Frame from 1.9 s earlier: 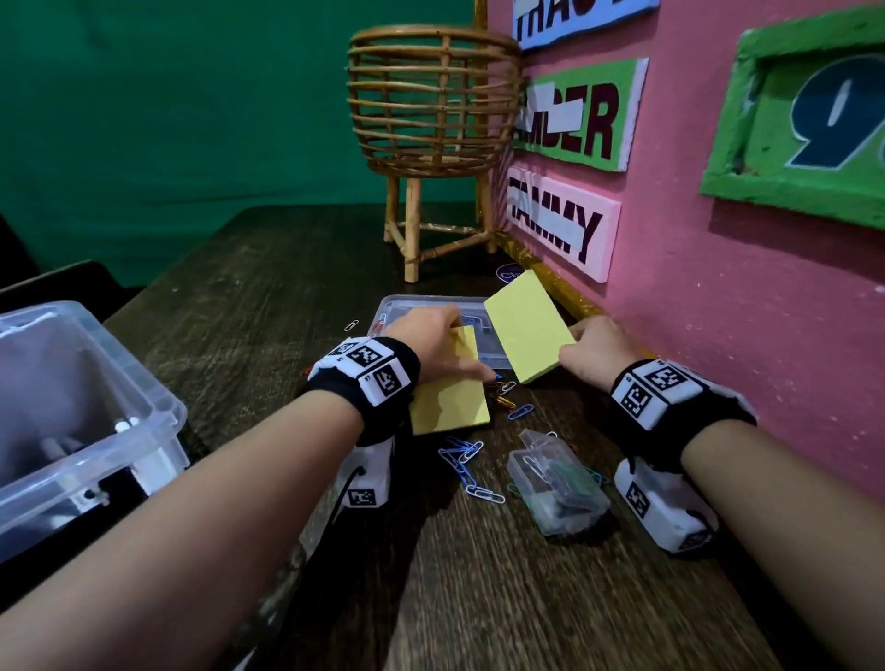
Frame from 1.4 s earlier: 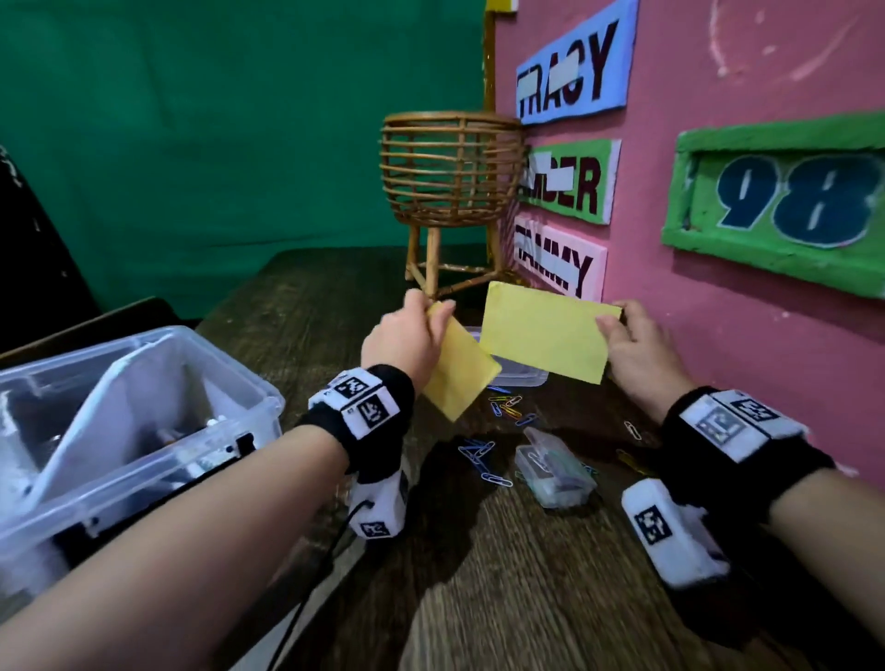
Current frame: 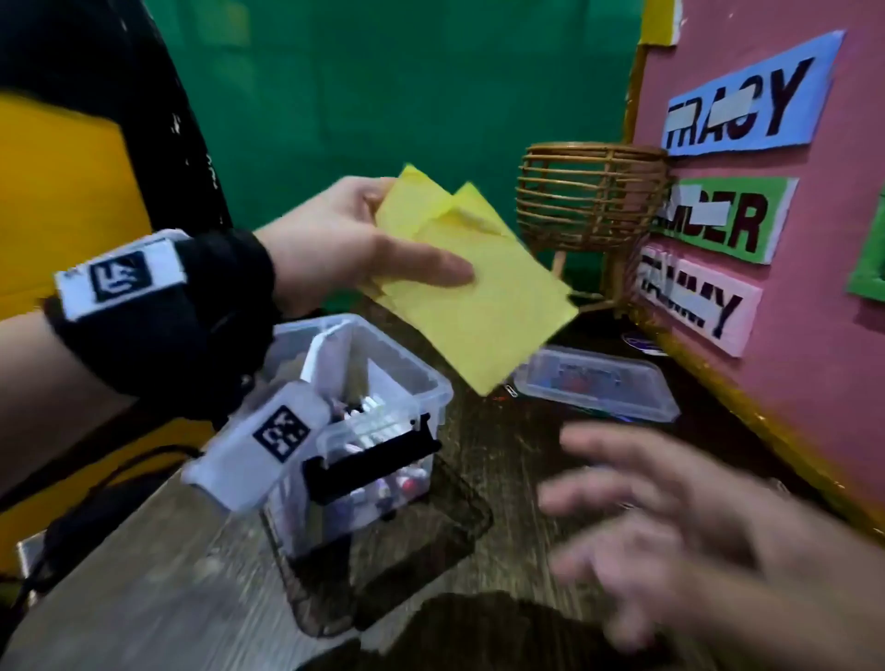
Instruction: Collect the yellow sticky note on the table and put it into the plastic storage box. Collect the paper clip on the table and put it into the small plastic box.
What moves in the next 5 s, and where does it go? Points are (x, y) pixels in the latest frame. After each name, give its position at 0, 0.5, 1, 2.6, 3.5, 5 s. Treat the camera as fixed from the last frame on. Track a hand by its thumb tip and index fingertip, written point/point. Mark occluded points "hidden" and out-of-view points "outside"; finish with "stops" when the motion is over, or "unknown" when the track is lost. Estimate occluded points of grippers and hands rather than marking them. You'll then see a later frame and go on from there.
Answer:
clear plastic lid with handle: (596, 382) (596, 382) (596, 382) (596, 382) (603, 380) (633, 291)
small clear hinged plastic box: (685, 508) (685, 508) (685, 508) hidden (704, 511) (724, 508)

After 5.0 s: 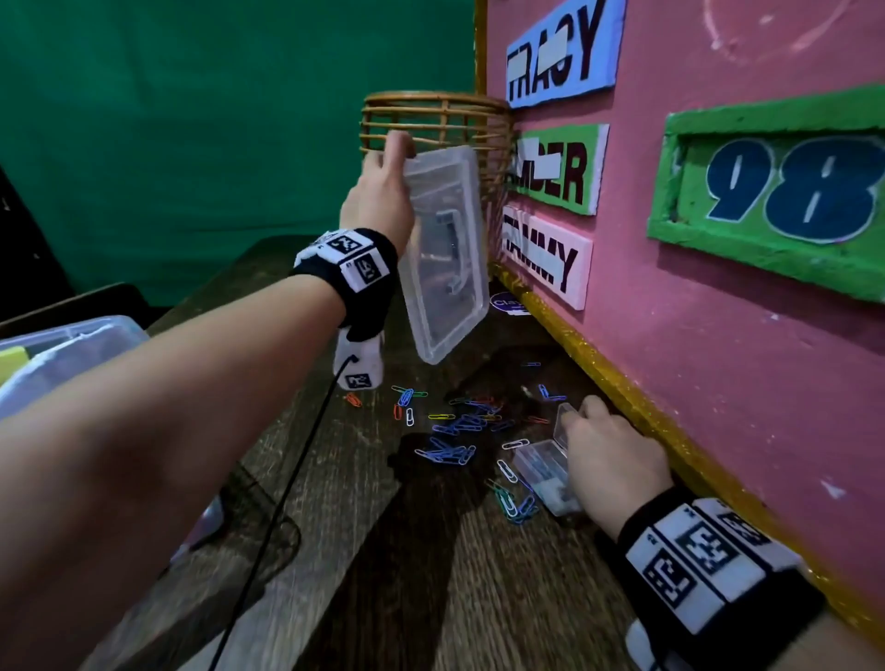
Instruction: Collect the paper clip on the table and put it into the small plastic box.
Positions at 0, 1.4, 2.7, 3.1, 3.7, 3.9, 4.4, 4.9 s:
clear plastic lid with handle: (444, 253) (446, 336) stops
small clear hinged plastic box: (548, 473) (512, 437) (427, 361) (431, 361) (438, 349) (443, 344) (447, 331) (452, 331)
bunch of colored paper clips: (462, 432) (462, 432) (462, 432) (471, 431) (480, 444) (480, 443) (494, 449) (494, 449)
left hand: (397, 174)/(407, 146) (392, 377)/(390, 374) (429, 339)/(410, 329) (432, 336)/(414, 330) (439, 321)/(421, 320) (437, 317)/(420, 320) (438, 309)/(424, 314) (445, 308)/(431, 314)
right hand: (573, 455)/(561, 414) (534, 440)/(519, 389) (486, 441)/(583, 418) (484, 450)/(545, 423) (476, 393)/(535, 363) (484, 415)/(541, 390) (539, 393)/(537, 376) (543, 390)/(529, 363)

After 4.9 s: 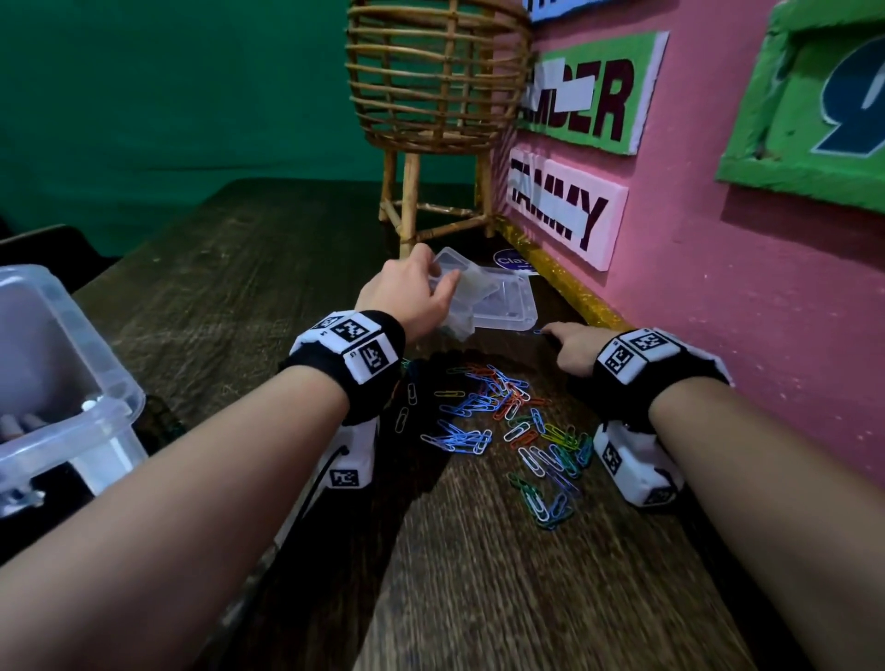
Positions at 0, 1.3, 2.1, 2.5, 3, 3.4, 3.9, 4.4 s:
small clear hinged plastic box: (463, 293) (571, 373) (572, 358) (580, 373) (575, 378) (565, 371) (538, 396) (579, 349)
bunch of colored paper clips: (507, 429) (507, 429) (514, 431) (525, 446) (545, 464) (526, 467) (529, 474) (529, 474)
left hand: (457, 265)/(437, 272) (432, 346)/(408, 319) (464, 426)/(409, 387) (539, 408)/(485, 346) (513, 473)/(534, 440) (529, 402)/(533, 381) (523, 378)/(542, 349) (502, 360)/(517, 347)
right hand: (563, 362)/(544, 331) (578, 389)/(580, 329) (607, 362)/(606, 310) (607, 376)/(587, 310) (608, 373)/(585, 349) (594, 376)/(580, 343) (571, 379)/(539, 361) (624, 354)/(611, 319)

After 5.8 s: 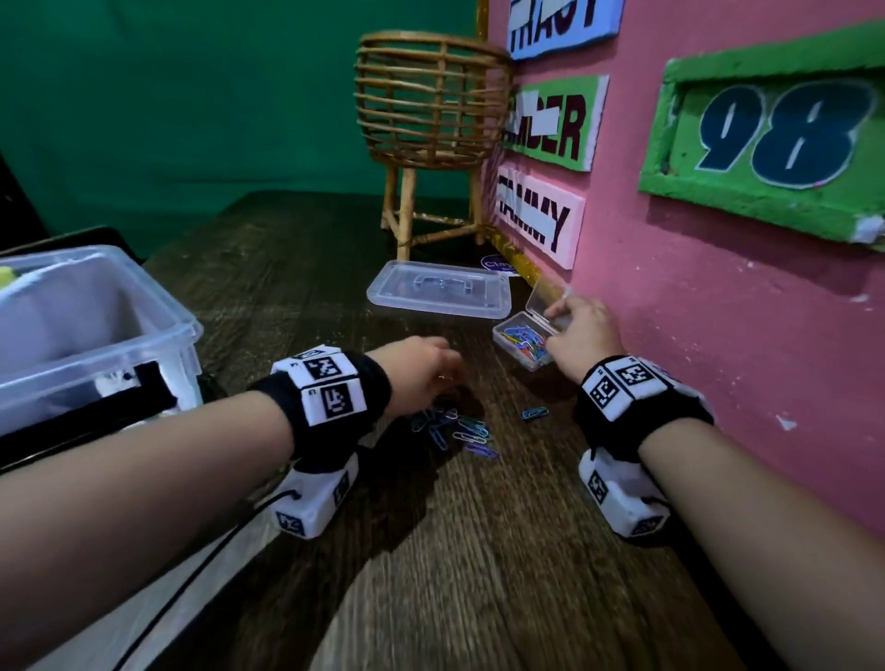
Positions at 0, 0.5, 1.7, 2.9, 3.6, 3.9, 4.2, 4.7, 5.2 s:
small clear hinged plastic box: (527, 338) (529, 338) (498, 385) (514, 382) (505, 386) (503, 389) (495, 396) (487, 407) (486, 409)
bunch of colored paper clips: (456, 429) (466, 436) (456, 431) (450, 436) (433, 435) (418, 427) (406, 432) (410, 438) (410, 438)
left hand: (454, 385)/(469, 379) (460, 402)/(484, 406) (440, 406)/(451, 399) (489, 399)/(489, 393) (465, 443)/(484, 433) (447, 455)/(456, 386) (418, 442)/(438, 418) (466, 385)/(475, 374) (476, 388)/(479, 376)
right hand: (561, 339)/(549, 316) (566, 337)/(554, 314) (528, 376)/(499, 361) (539, 365)/(511, 358) (534, 370)/(506, 360) (532, 372)/(502, 362) (521, 387)/(489, 365) (510, 401)/(478, 375) (515, 399)/(480, 376)

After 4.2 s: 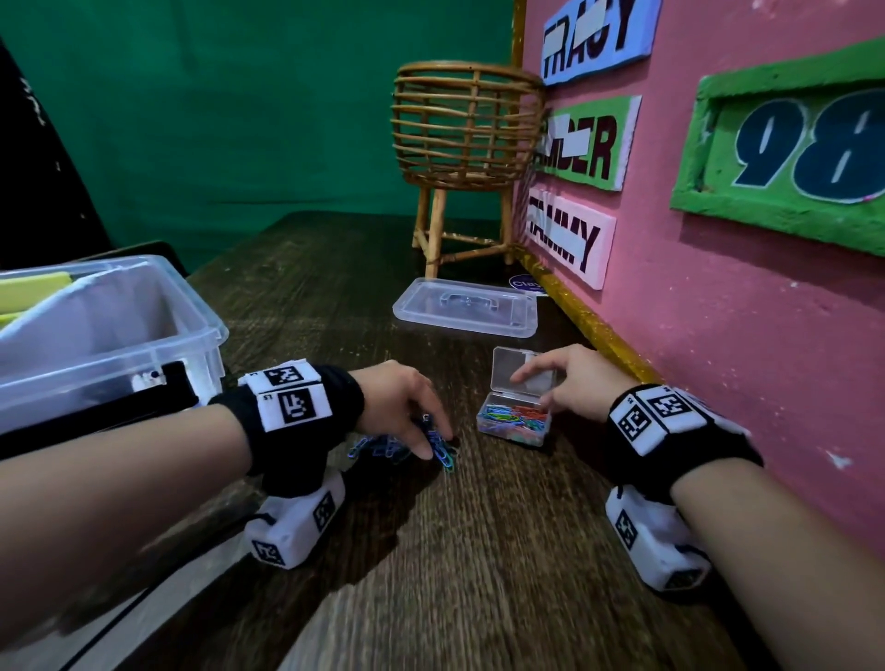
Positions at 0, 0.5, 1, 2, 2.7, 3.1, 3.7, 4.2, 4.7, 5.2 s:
small clear hinged plastic box: (514, 415) (506, 426) (505, 427) (499, 423) (509, 428) (505, 425) (520, 413) (515, 420) (500, 432) (491, 444)
bunch of colored paper clips: (419, 445) (422, 451) (422, 451) (422, 451) (422, 451) (422, 451) (414, 456) (410, 473) (404, 482) (417, 484)
left hand: (432, 457)/(454, 434) (483, 401)/(493, 390) (494, 404)/(498, 392) (477, 368)/(504, 364) (503, 412)/(525, 407) (489, 406)/(516, 404) (430, 432)/(437, 407) (427, 455)/(442, 428) (399, 475)/(418, 456) (493, 416)/(506, 399)
right hand: (542, 406)/(510, 383) (530, 420)/(498, 392) (536, 419)/(500, 393) (521, 402)/(528, 409) (532, 405)/(500, 384) (531, 410)/(500, 385) (554, 391)/(522, 382) (540, 399)/(515, 390) (531, 412)/(499, 402) (522, 421)/(496, 405)

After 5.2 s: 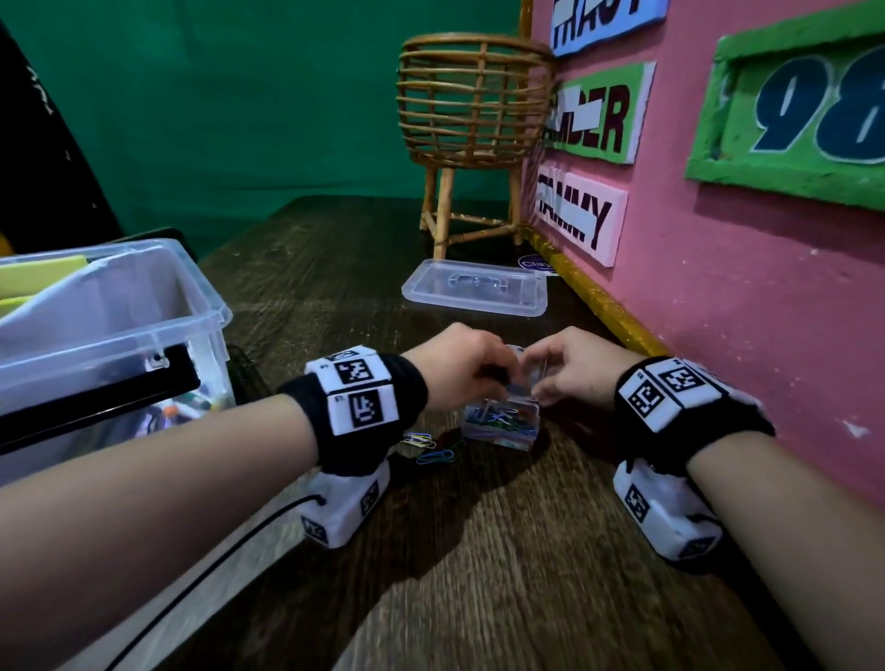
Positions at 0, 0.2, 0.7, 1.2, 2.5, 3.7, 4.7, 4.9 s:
bunch of colored paper clips: (425, 448) (425, 448) (425, 448) (425, 448) (425, 448) (426, 428) (438, 423) (484, 391)
left hand: (503, 391)/(517, 375) (501, 392)/(515, 376) (492, 384)/(495, 377) (445, 390)/(451, 398) (468, 380)/(479, 373) (436, 471)/(448, 419) (420, 433)/(435, 422) (471, 397)/(480, 384)
right hand: (533, 397)/(506, 381) (533, 394)/(503, 378) (512, 390)/(509, 390) (519, 380)/(507, 378) (526, 379)/(509, 379) (526, 380)/(510, 382) (534, 401)/(503, 389) (532, 405)/(503, 390)

